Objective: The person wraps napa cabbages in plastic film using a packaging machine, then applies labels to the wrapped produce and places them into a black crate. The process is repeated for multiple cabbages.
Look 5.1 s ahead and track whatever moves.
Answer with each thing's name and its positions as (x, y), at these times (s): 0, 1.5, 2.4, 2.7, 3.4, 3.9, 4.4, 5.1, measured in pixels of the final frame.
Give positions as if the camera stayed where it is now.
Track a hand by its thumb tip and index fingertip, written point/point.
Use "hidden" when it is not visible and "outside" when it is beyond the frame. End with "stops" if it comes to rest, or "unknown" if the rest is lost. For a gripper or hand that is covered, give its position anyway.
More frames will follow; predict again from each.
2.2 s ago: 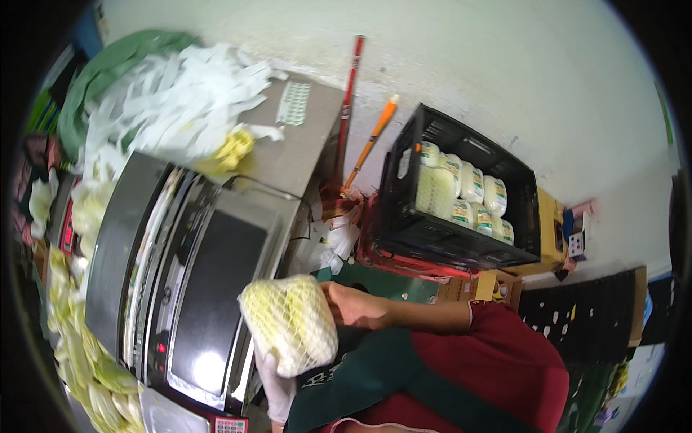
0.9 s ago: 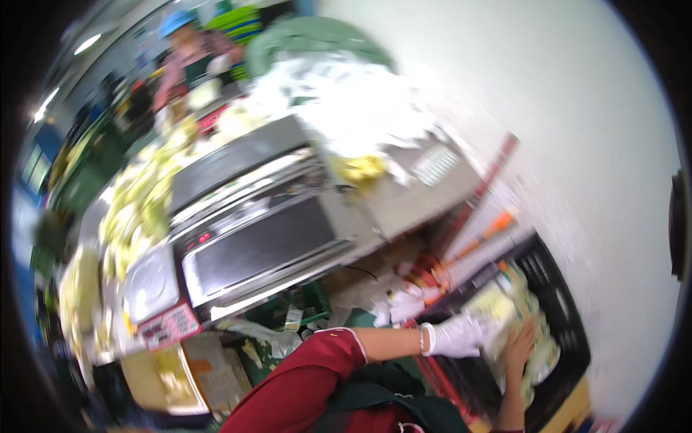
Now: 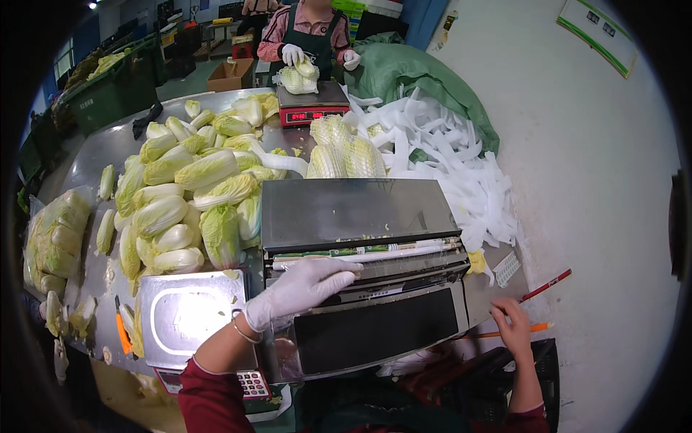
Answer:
napa cabbage pack in white foam net: (364, 161) (377, 139) (379, 198) (353, 201) (366, 200) stops
left hand: (348, 276)/(356, 266) (373, 136)/(362, 131) (370, 168)/(353, 155) (323, 179)/(318, 177) (288, 177)/(295, 183) (263, 273)/(285, 257) (277, 193)/(290, 202) (322, 218)/(340, 183)
right hand: (495, 310)/(496, 300) (375, 117)/(372, 116) (388, 175)/(384, 168) (379, 169)/(370, 170) (414, 198)/(410, 193) (442, 248)/(425, 241) (487, 209)/(481, 222) (388, 219)/(383, 175)

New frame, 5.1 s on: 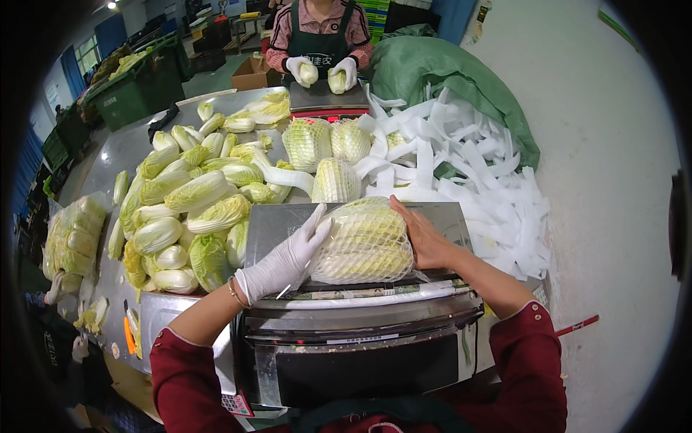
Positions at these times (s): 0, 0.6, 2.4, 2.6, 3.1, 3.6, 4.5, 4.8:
napa cabbage pack in white foam net: (362, 241) (377, 387) outside outside outside outside outside outside
left hand: (315, 252)/(334, 216) (324, 408)/(326, 353) (340, 425)/(351, 421) outside/(376, 432) outside/(391, 432) outside/(357, 416) outside outside
right hand: (398, 253)/(392, 202) (429, 396)/(417, 351) (395, 389)/(399, 385) (397, 432)/(401, 418) outside outside/(342, 432) outside outside

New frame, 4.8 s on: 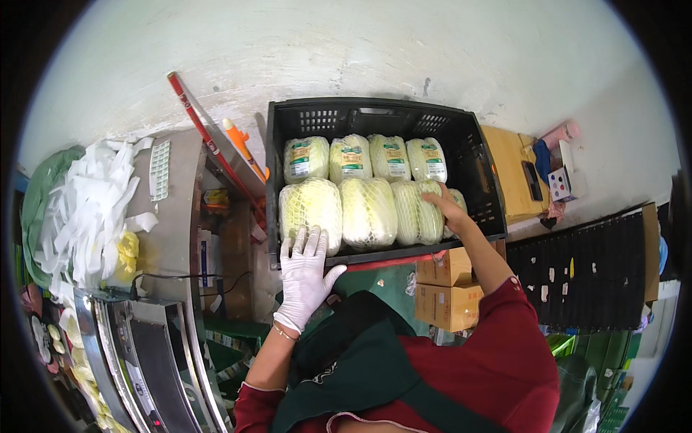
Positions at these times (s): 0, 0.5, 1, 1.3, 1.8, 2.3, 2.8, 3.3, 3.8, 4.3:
napa cabbage pack in white foam net: (91, 369) (91, 369) (91, 369) (91, 369) (91, 369) (97, 348) (98, 352) (71, 373) (97, 369) (98, 380)
left hand: (342, 267)/(324, 232) (336, 270)/(327, 237) (295, 306)/(278, 277) (187, 398)/(181, 382) outside (95, 412)/(98, 403) (88, 358)/(105, 359) (60, 371)/(67, 366) (82, 362)/(86, 368) (92, 404)/(91, 387)
right hand: (428, 189)/(432, 177) (421, 182)/(430, 159) (393, 198)/(393, 171) (289, 185)/(284, 165) (101, 368)/(102, 363) (88, 359)/(80, 332) (88, 354)/(91, 335) (56, 360)/(56, 346) (93, 355)/(86, 333) (84, 371)/(80, 352)

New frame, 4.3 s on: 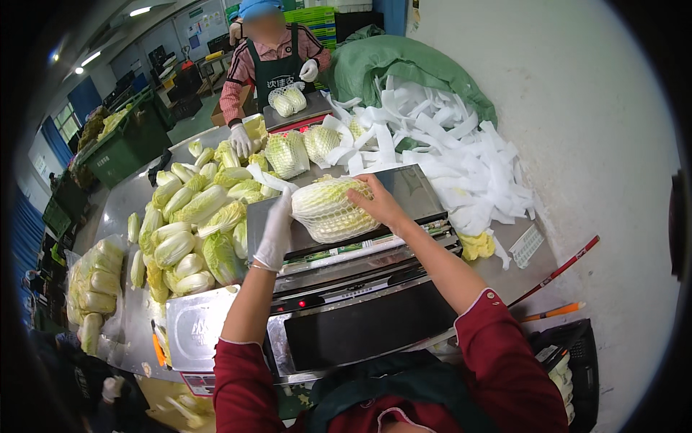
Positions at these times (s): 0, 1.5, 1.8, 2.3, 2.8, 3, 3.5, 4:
napa cabbage pack in white foam net: (334, 209) (331, 209) (331, 209) (335, 206) (337, 239) (361, 327) (365, 334) (374, 353)
left hand: (284, 182)/(303, 183) (269, 274)/(287, 264) (209, 208)/(222, 206) (301, 233)/(296, 190) (309, 283)/(289, 227) (323, 357)/(320, 315) (281, 354)/(313, 367) (280, 378)/(292, 384)
right hand: (349, 190)/(356, 177) (414, 239)/(406, 234) (454, 175)/(449, 183) (380, 224)/(362, 176) (383, 262)/(368, 199) (404, 331)/(385, 292) (434, 321)/(426, 328) (463, 287)/(460, 304)

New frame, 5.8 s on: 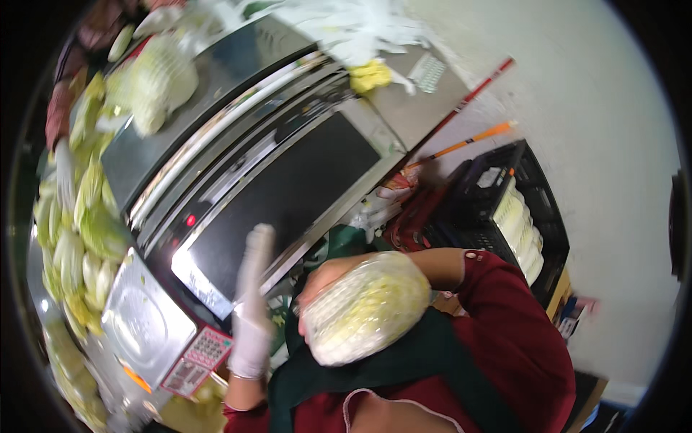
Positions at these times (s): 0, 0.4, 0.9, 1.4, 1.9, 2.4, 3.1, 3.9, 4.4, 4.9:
napa cabbage pack in white foam net: (365, 307) (407, 251) (564, 275) (539, 283) (539, 283) hidden hidden hidden hidden hidden
napa cabbage pack in white foam net: (160, 82) (160, 82) (160, 82) (160, 82) (160, 82) (160, 82) (183, 80) (187, 102) stops
left hand: (286, 298)/(281, 254) (411, 262)/(394, 229) (539, 263)/(548, 235) (504, 257)/(515, 239) (497, 250)/(500, 231) (199, 230)/(217, 216) (143, 72)/(162, 72) (146, 228)/(143, 211) (156, 201)/(160, 186) (110, 138)/(103, 128)
right hand: (308, 296)/(303, 322) (456, 229)/(432, 217) (568, 279)/(560, 267) (533, 273)/(535, 271) (537, 266)/(548, 264) (346, 105)/(338, 96) (165, 124)/(180, 110) (324, 83)/(303, 77) (305, 76)/(302, 80) (252, 24)/(219, 20)

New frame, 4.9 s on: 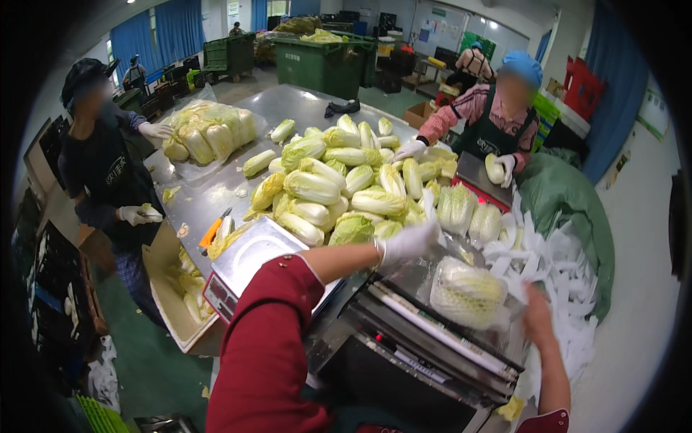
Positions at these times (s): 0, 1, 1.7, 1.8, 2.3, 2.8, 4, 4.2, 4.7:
napa cabbage pack in white foam net: (468, 293) (424, 399) (401, 404) (400, 404) (381, 431) outside outside hidden outside
left hand: (445, 243)/(450, 230) (385, 391)/(403, 369) (348, 355)/(351, 379) (348, 360)/(348, 373) (326, 387)/(330, 400) (378, 406)/(378, 419) outside outside outside
right hand: (535, 313)/(534, 288) (449, 415)/(459, 401) outside/(448, 431) (473, 418)/(463, 420) (447, 411)/(450, 409) (413, 427)/(420, 421) outside unknown

